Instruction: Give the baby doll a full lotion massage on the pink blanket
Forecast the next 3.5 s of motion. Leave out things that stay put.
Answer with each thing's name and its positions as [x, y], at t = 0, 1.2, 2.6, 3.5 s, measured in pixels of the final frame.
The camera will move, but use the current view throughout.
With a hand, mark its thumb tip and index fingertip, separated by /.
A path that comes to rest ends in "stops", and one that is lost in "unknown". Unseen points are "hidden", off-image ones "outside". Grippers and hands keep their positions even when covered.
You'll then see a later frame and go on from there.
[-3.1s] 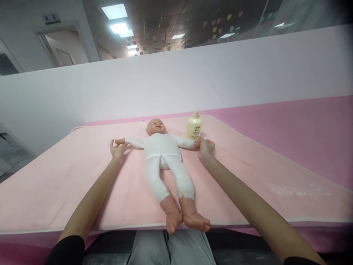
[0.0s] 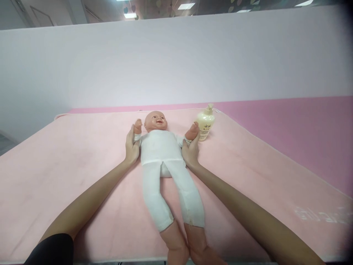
left hand: [139, 140]/[134, 125] [142, 143]/[145, 129] [141, 143]/[148, 130] [139, 139]/[133, 124]
right hand: [185, 140]/[196, 127] [182, 145]/[180, 132] [182, 145]/[173, 134] [185, 141]/[195, 129]

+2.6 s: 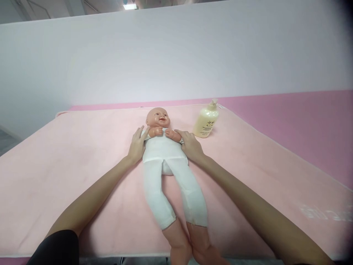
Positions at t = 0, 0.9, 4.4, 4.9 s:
left hand: [142, 141]/[150, 127] [140, 136]/[134, 122] unknown
right hand: [184, 143]/[176, 131] [188, 139]/[198, 126] [200, 133]/[212, 131] unknown

